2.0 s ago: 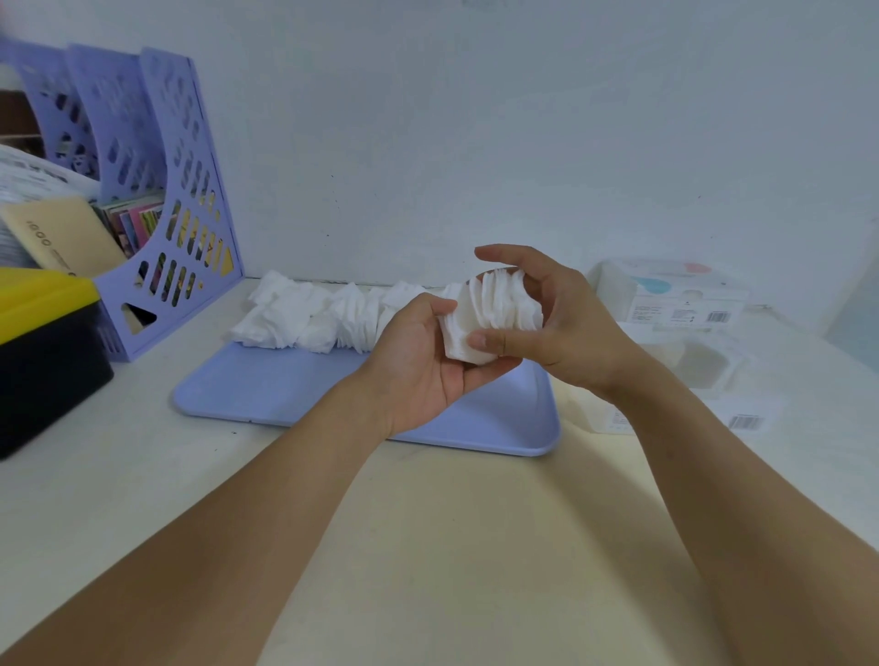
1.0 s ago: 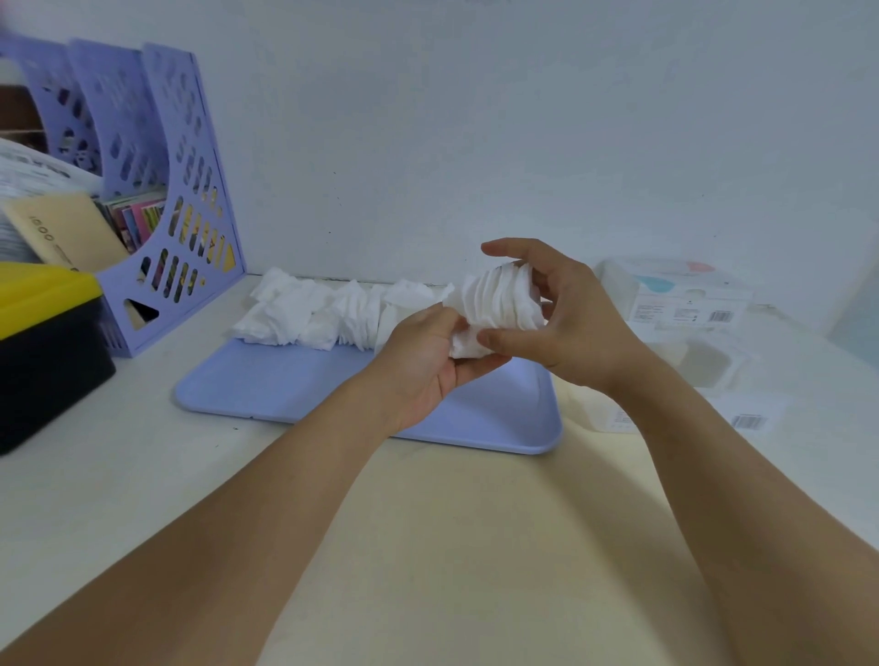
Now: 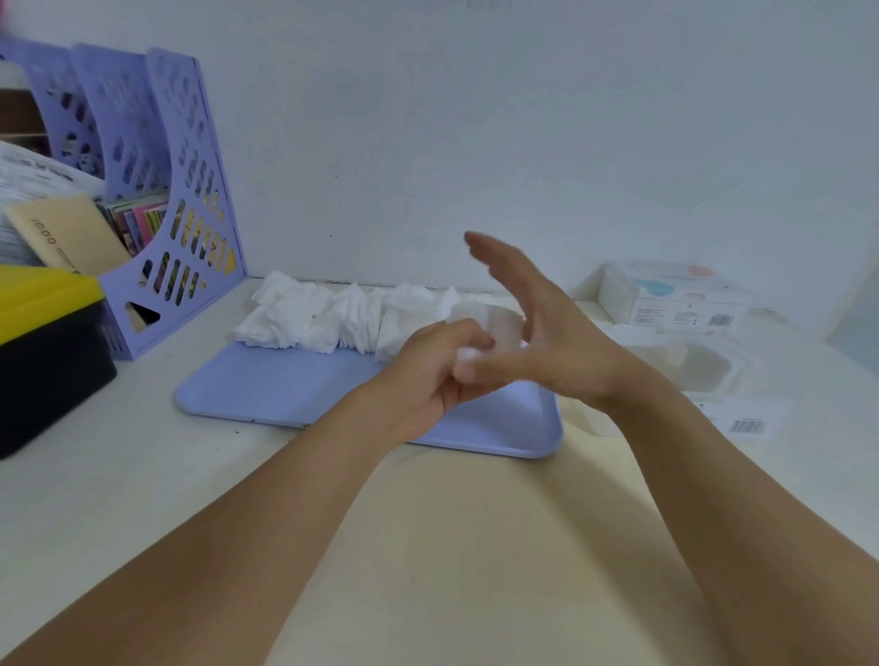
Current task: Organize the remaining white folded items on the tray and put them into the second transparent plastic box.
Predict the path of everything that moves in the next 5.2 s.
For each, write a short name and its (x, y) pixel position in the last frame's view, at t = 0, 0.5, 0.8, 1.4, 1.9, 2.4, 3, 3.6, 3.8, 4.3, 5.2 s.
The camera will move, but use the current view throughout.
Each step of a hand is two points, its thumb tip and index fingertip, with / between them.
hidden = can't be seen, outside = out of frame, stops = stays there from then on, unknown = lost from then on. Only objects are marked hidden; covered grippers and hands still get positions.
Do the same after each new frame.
stack of white folded pads: (488, 330) (480, 328) (482, 338) (535, 307) (667, 325) (642, 368) (650, 361) stops
stack of white folded pads: (402, 321) (402, 321) (402, 321) (402, 321) (402, 321) (402, 321) (402, 321) (402, 321) (402, 321) (416, 338) (413, 343)
left hand: (487, 343)/(504, 337) (474, 330)/(501, 323) (499, 348)/(506, 342) (544, 327)/(509, 278) (646, 421)/(614, 400) (616, 416)/(585, 404) (616, 409)/(580, 403) (554, 280)/(542, 296) (418, 281)/(421, 296) (395, 357)/(388, 325) (392, 358)/(394, 341)
right hand: (457, 364)/(464, 248) (450, 317)/(458, 257) (461, 381)/(453, 290) (533, 319)/(535, 288) (667, 303)/(686, 303) (629, 362)/(671, 339) (643, 279)/(662, 290) (559, 292)/(547, 296) (429, 364)/(446, 323) (428, 372)/(440, 320) (395, 321)/(422, 335)

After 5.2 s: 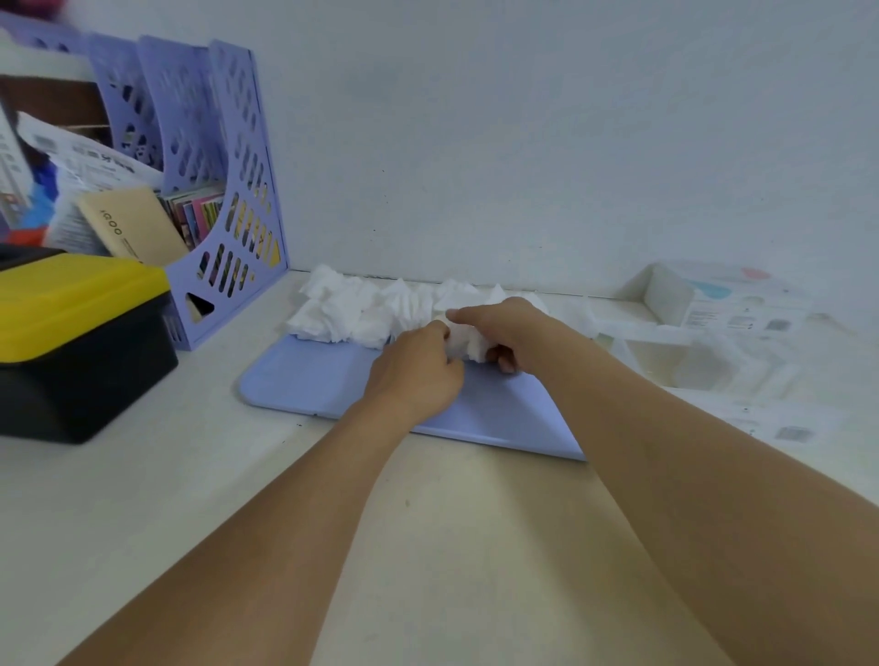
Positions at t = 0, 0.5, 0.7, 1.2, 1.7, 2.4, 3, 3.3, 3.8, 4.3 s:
stack of white folded pads: (467, 341) (472, 341) (508, 317) (510, 344) (609, 299) (608, 300) (571, 304) (564, 317) (553, 329) (558, 329)
left hand: (448, 356)/(447, 338) (454, 357)/(451, 344) (456, 355)/(452, 342) (504, 316)/(505, 313) (521, 331)/(510, 323) (512, 326)/(488, 366) (505, 306)/(503, 334) (520, 314)/(544, 323) (522, 322)/(544, 325) (525, 311)/(545, 321)
right hand: (448, 318)/(475, 333) (479, 322)/(482, 332) (528, 293)/(534, 318) (507, 345)/(519, 339) (591, 294)/(580, 283) (587, 282)/(581, 296) (565, 286)/(545, 288) (551, 293)/(537, 301) (534, 315)/(543, 321) (536, 320)/(544, 314)

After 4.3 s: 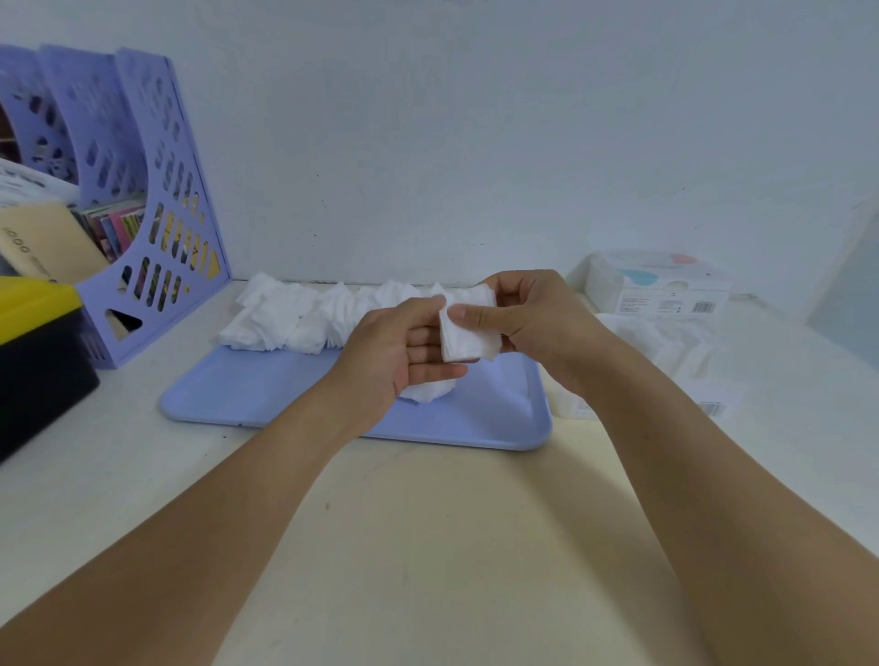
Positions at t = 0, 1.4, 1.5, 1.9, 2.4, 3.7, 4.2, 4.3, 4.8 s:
stack of white folded pads: (468, 323) (462, 310) (459, 308) (461, 308) (463, 319) (406, 308) (467, 322) (469, 319) (448, 327)
left hand: (442, 307)/(462, 316) (454, 337)/(462, 315) (451, 336)/(460, 317) (454, 334)/(459, 317) (441, 333)/(462, 320) (399, 312)/(407, 307) (445, 319)/(466, 322) (438, 310)/(462, 315) (465, 317)/(490, 313)
right hand: (453, 316)/(467, 310) (471, 286)/(469, 282) (471, 283)/(468, 280) (474, 286)/(472, 286) (472, 299)/(471, 298) (465, 286)/(470, 267) (458, 305)/(462, 318) (458, 303)/(462, 305) (457, 260)/(457, 248)

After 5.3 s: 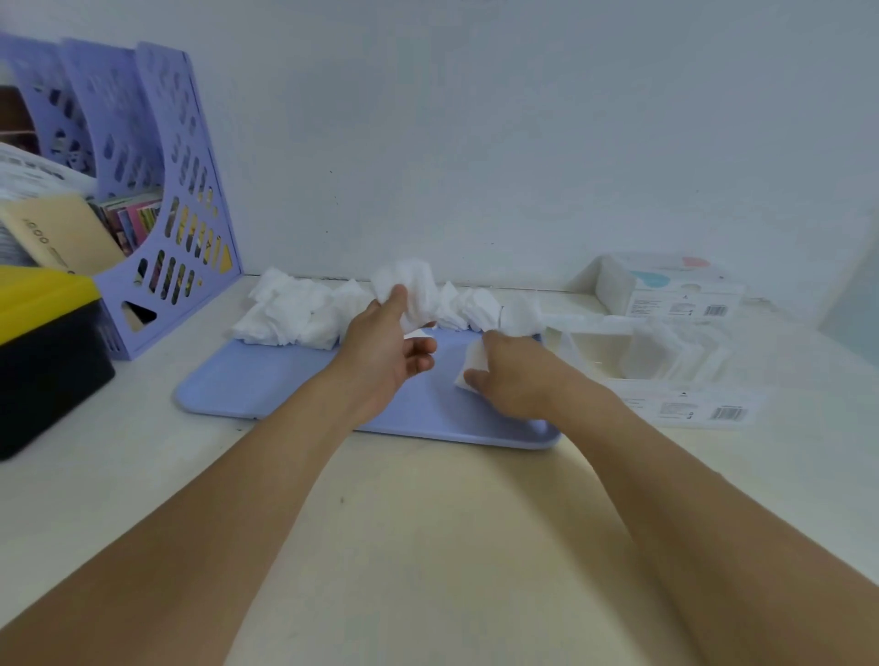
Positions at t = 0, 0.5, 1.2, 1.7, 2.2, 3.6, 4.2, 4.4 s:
stack of white folded pads: (407, 291) (420, 294) (463, 320) (458, 311) (455, 322) (437, 320) (436, 319) (443, 322)
white folded square pad: (474, 365) (479, 332) hidden hidden hidden hidden hidden hidden
left hand: (403, 288)/(418, 303) (431, 305)/(424, 300) (429, 292)/(458, 298) (417, 283)/(460, 294) (422, 300)/(447, 299) (400, 296)/(463, 304) (391, 295)/(434, 296) (413, 290)/(445, 294)
right hand: (468, 369)/(487, 356) (477, 353)/(467, 298) (466, 313)/(489, 252) (469, 296)/(468, 271) (446, 310)/(480, 282) (443, 316)/(449, 296) (443, 314)/(445, 298) (438, 318)/(438, 283)

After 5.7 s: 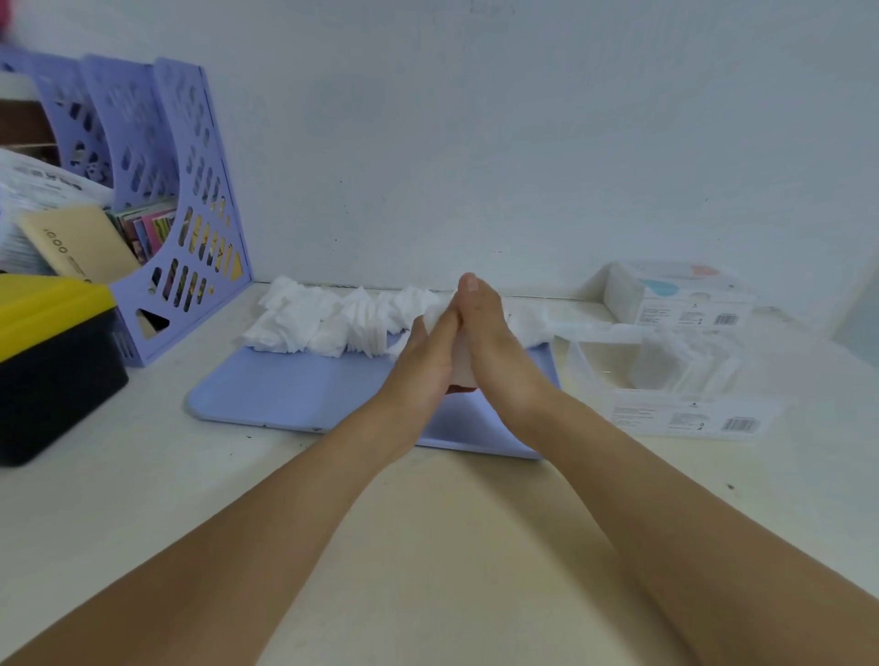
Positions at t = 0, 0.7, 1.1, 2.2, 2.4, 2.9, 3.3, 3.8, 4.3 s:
stack of white folded pads: (461, 357) (444, 329) (470, 330) (640, 336) (643, 357) stops
left hand: (471, 291)/(483, 303) (419, 276)/(464, 305) (427, 292)/(457, 302) (654, 366)/(623, 331) (641, 370)/(620, 330) (635, 372)/(624, 327) (631, 362)/(618, 329) (615, 371)/(612, 328) (633, 380)/(625, 329)
right hand: (460, 270)/(455, 276) (423, 333)/(428, 311) (444, 323)/(454, 319) (618, 338)/(653, 342) (613, 330)/(639, 332) (626, 333)/(631, 337) (643, 303)/(642, 303) (631, 300)/(615, 307) (651, 389)/(642, 333)

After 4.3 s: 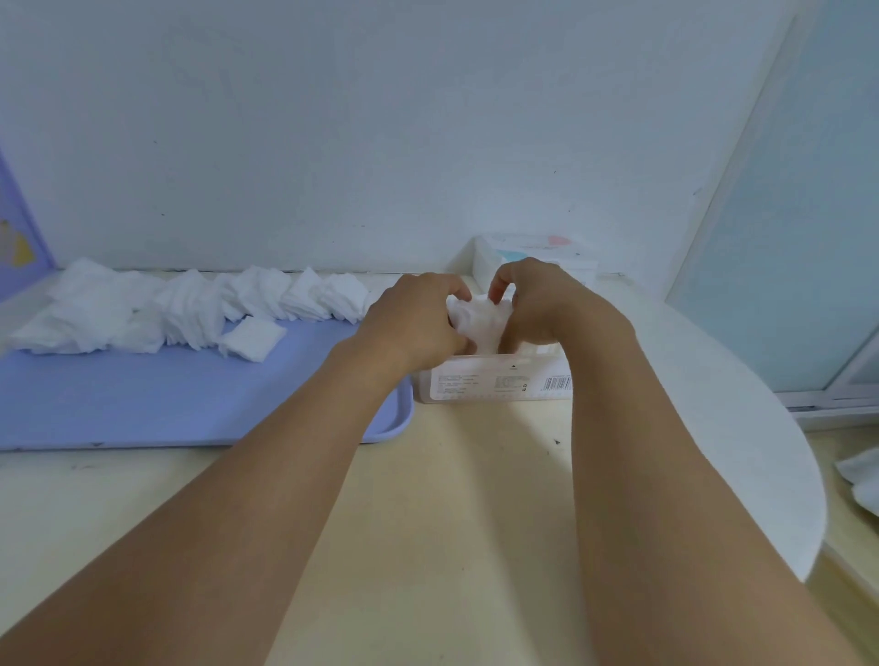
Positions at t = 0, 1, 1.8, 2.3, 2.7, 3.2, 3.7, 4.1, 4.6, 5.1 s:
stack of white folded pads: (479, 323) (455, 328) (455, 328) (455, 328) (455, 328) hidden hidden hidden hidden hidden
stack of white folded pads: (192, 309) (192, 309) (192, 309) (192, 309) (190, 331) (233, 270) (326, 266) (329, 293) (331, 304) (325, 302)
white folded square pad: (253, 339) (253, 339) (246, 328) (91, 270) (57, 275) (168, 288) (296, 307) hidden hidden hidden
left hand: (479, 350)/(472, 299) (428, 314)/(434, 263) (157, 334)/(146, 290) (54, 253)/(90, 271) (29, 276)/(31, 290) (153, 276)/(159, 276) (287, 280)/(322, 277) (306, 302)/(339, 289) (298, 292)/(339, 289) (296, 296)/(345, 295)
right hand: (498, 357)/(489, 302) (485, 317)/(461, 297) (255, 337)/(270, 337) (157, 242)/(192, 284) (154, 296)/(211, 260) (234, 265)/(234, 253) (330, 264)/(321, 260) (328, 284)/(319, 276) (330, 299)/(324, 281) (331, 293)/(334, 273)

